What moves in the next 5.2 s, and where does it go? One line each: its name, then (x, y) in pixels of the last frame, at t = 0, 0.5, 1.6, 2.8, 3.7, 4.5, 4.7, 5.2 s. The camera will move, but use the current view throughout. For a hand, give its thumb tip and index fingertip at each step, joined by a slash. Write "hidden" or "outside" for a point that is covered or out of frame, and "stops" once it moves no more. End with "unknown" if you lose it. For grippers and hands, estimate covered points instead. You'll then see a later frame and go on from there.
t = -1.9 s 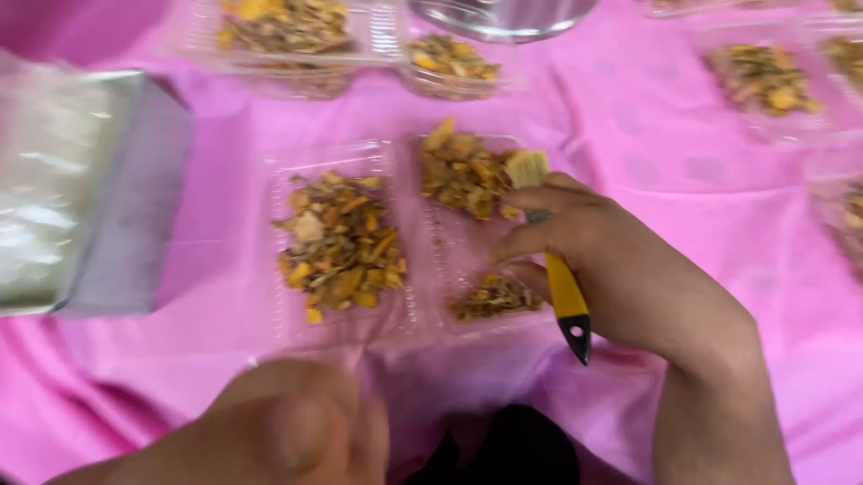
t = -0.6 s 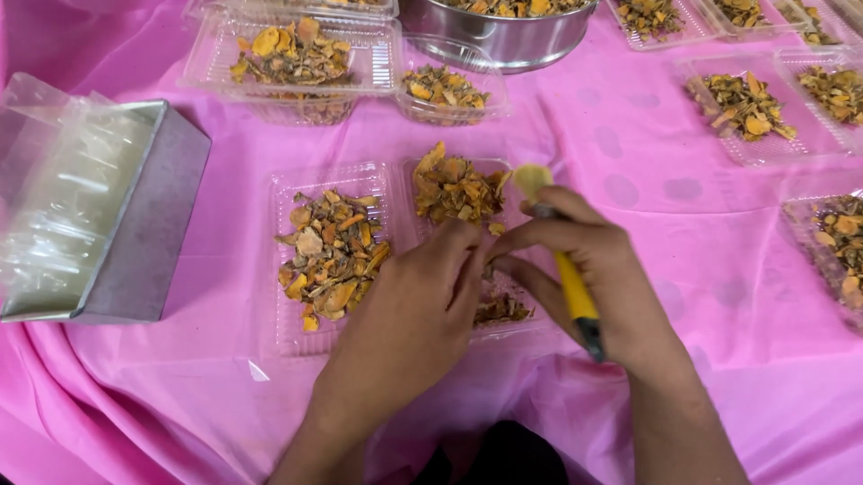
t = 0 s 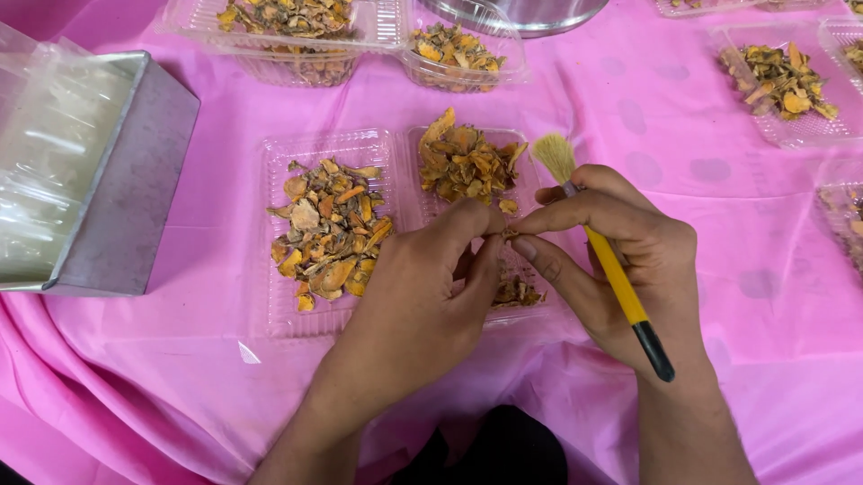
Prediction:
yellow-handled paintbrush: (603, 252) (662, 288) (578, 283) (610, 303) (590, 256) (612, 248) (608, 247) (626, 271)
small brown dried root piece: (508, 234) (474, 228) (514, 246) hidden hidden (531, 228) (526, 227) (537, 243)
left hand: (494, 248)/(495, 259) (476, 244)/(470, 259) (505, 260)/(498, 287) (463, 239)/(456, 251) (446, 305)/(470, 293) (428, 342)/(436, 320) (469, 366)/(471, 332) (615, 434)/(587, 350)
right hand: (513, 245)/(517, 223) (621, 227)/(624, 186) (521, 261)/(526, 231) (547, 249)/(543, 254) (534, 250)/(508, 244) (541, 245)/(541, 212) (532, 236)/(535, 208) (544, 245)/(541, 225)

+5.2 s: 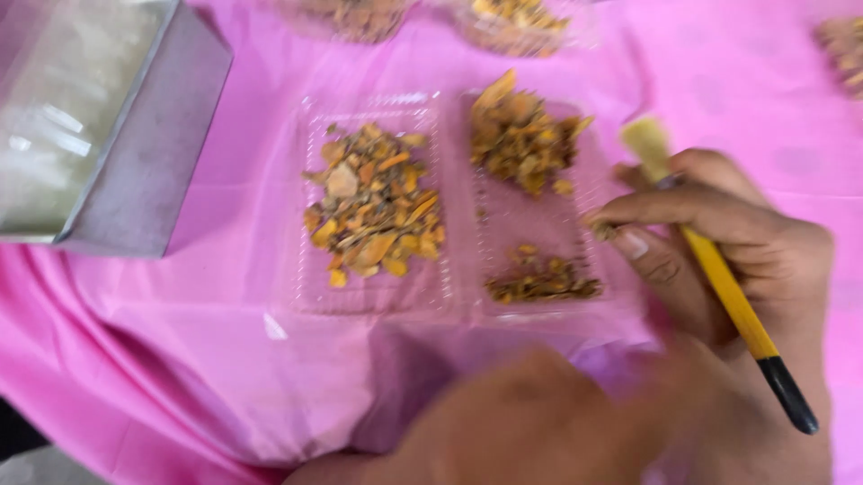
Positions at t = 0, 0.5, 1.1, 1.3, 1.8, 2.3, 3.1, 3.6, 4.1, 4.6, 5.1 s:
yellow-handled paintbrush: (715, 269) (712, 293) (711, 312) (784, 323) (826, 429) (862, 452) outside (704, 318) (761, 312) (848, 435) (818, 410)
small brown dried root piece: (601, 229) (596, 240) (589, 257) (573, 245) (564, 239) (570, 244) (580, 254) (580, 260) (619, 295) (577, 265) (578, 282)
left hand: (707, 467)/(669, 361) (554, 288)/(599, 233) (582, 285)/(578, 284) (562, 270)/(566, 274) (551, 274)/(557, 257) (554, 278)/(569, 268) (564, 277)/(565, 288) (572, 281)/(570, 290) (605, 319)/(607, 316) (567, 280)/(561, 302) (558, 283)/(554, 311)
right hand: (611, 232)/(608, 209) (621, 256)/(585, 245) (611, 257)/(583, 269) (688, 246)/(653, 210) (732, 347)/(669, 302) (821, 376)/(728, 294) outside/(814, 282) (603, 285)/(615, 255) (649, 280)/(662, 239) (710, 373)/(740, 310) (699, 345)/(740, 303)

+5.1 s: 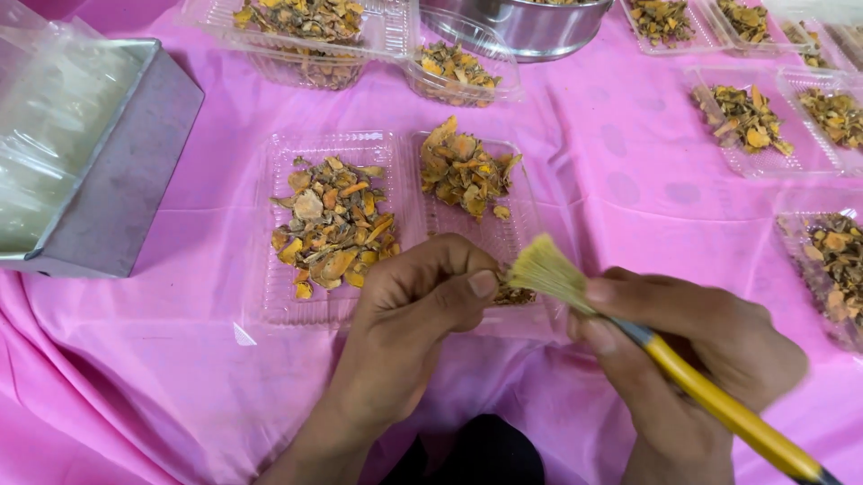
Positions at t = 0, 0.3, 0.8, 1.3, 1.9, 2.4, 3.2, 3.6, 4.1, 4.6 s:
yellow-handled paintbrush: (667, 360) (682, 357) (569, 296) (558, 220) (547, 275) (600, 303) (568, 305) (591, 294) (639, 307) (613, 323)
small brown dried root piece: (500, 275) (498, 268) (495, 258) hidden hidden hidden hidden hidden hidden hidden
tiny yellow turmeric chip: hidden hidden hidden (459, 263) (475, 254) (503, 272) (491, 264) hidden hidden hidden
left hand: (485, 276)/(485, 300) (485, 270)/(478, 300) (486, 271)/(488, 290) (417, 300)/(425, 305) (455, 285)/(465, 272) (489, 287)/(500, 290) (480, 273)/(482, 281) (450, 305)/(460, 304) unknown
right hand: (591, 321)/(617, 288) (591, 314)/(606, 278) (511, 265)/(495, 246) (534, 231)/(477, 188) (487, 266)/(481, 236) (506, 285)/(520, 261) (498, 272)/(504, 259) (525, 252)/(521, 236) (600, 305)/(585, 298) (527, 301)/(526, 293)

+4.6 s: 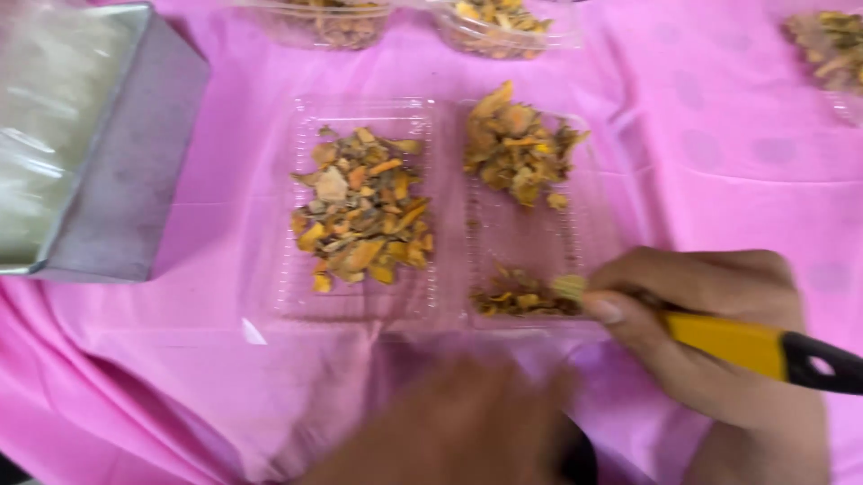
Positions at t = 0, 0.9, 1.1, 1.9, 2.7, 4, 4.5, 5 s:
yellow-handled paintbrush: (715, 337) (686, 298) (604, 292) (639, 302) (670, 317) (744, 352) (785, 284) (699, 316)
oblong orange turmeric slice: hidden hidden hidden hidden (538, 274) hidden (553, 269) (563, 275)
right hand: (597, 306)/(594, 294) (626, 307)/(579, 270) (567, 329)/(527, 297) (563, 296)/(562, 278) (596, 291)/(607, 265) (677, 308)/(668, 285) (722, 264)/(691, 228) (639, 296)/(623, 254)

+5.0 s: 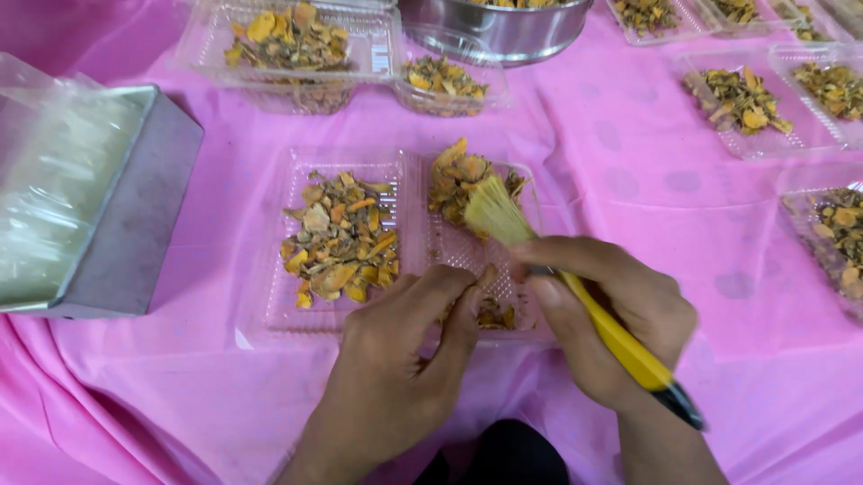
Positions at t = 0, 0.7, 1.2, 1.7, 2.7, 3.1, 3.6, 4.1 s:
yellow-handled paintbrush: (584, 299) (611, 280) (543, 177) (501, 293) (489, 285) (560, 262) (570, 284) (581, 386)
left hand: (473, 304)/(475, 312) (453, 311)/(472, 310) (417, 286)/(419, 286) (406, 296)/(416, 309) (408, 299)/(424, 307) (466, 306)/(475, 308) (463, 310)/(468, 316) (434, 286)/(436, 290)
right hand: (540, 287)/(530, 257) (562, 270)/(537, 249) (490, 181)/(486, 172) (467, 286)/(461, 280) (449, 315)/(442, 319) (495, 282)/(497, 274) (535, 278)/(538, 256) (566, 341)/(560, 318)

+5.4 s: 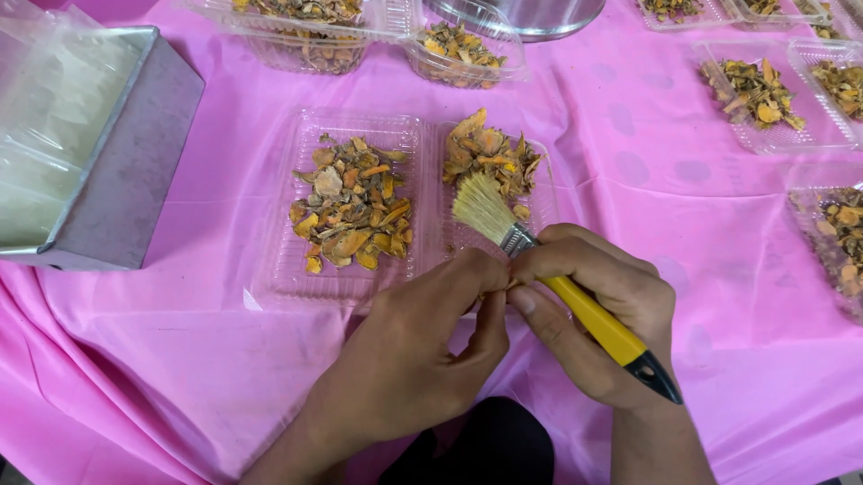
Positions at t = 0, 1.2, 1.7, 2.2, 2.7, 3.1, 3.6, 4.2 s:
yellow-handled paintbrush: (565, 288) (548, 146) (508, 241) (493, 248) (534, 233) (574, 255) (561, 268) (609, 367)
left hand: (495, 304)/(501, 309) (447, 265)/(450, 258) (424, 283)/(445, 292) (411, 296)/(442, 274) (459, 271)/(459, 275) (487, 278)/(502, 280) (493, 277)/(496, 281) (470, 269)/(468, 279)
right hand: (525, 281)/(522, 274) (508, 155)/(497, 142) (505, 279)/(467, 277) (469, 277)/(462, 284) (484, 258)/(482, 255) (513, 271)/(515, 261) (511, 267)/(514, 256) (574, 339)/(590, 313)

